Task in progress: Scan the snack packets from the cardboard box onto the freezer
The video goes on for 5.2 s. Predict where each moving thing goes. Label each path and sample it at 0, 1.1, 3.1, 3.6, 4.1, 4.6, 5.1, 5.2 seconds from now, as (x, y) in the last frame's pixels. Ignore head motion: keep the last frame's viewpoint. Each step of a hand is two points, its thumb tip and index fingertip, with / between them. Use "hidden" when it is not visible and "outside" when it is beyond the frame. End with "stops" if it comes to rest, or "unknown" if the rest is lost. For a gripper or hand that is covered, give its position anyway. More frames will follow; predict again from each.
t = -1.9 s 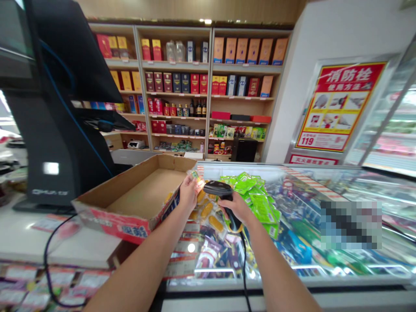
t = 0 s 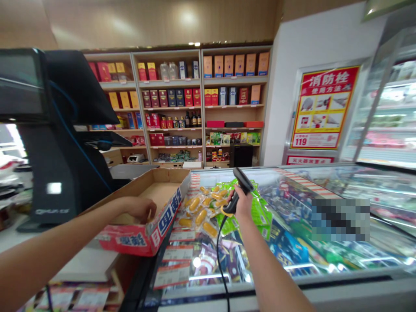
black handheld barcode scanner: (240, 186) (215, 200) (238, 186) (238, 186) (237, 186) (235, 187) (217, 196) (217, 195)
clear packet with yellow snack: hidden hidden hidden hidden (134, 209) (202, 189) (192, 187) (193, 187)
right hand: (234, 182)/(236, 189) (208, 206)/(212, 211) (231, 184)/(233, 192) (230, 185)/(232, 192) (230, 184)/(232, 192) (228, 185)/(230, 192) (211, 202)/(212, 204) (210, 201)/(213, 205)

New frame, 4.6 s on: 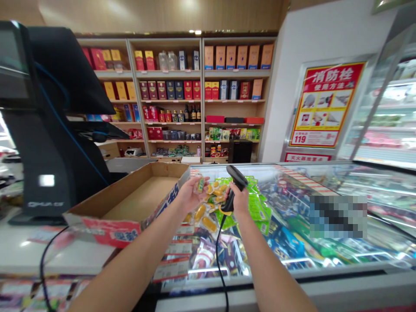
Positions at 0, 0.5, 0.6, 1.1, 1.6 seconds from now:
black handheld barcode scanner: (235, 183) (217, 192) (217, 191) (216, 193) (235, 182)
clear packet with yellow snack: (202, 185) (191, 182) (193, 182) (193, 178) (194, 176)
left hand: (202, 175)/(206, 177) (195, 182)/(193, 175) (197, 183)/(194, 174) (197, 185)/(196, 175) (205, 181)/(204, 177)
right hand: (229, 181)/(230, 188) (211, 197)/(212, 200) (210, 197)/(213, 201) (210, 198)/(214, 206) (227, 182)/(230, 188)

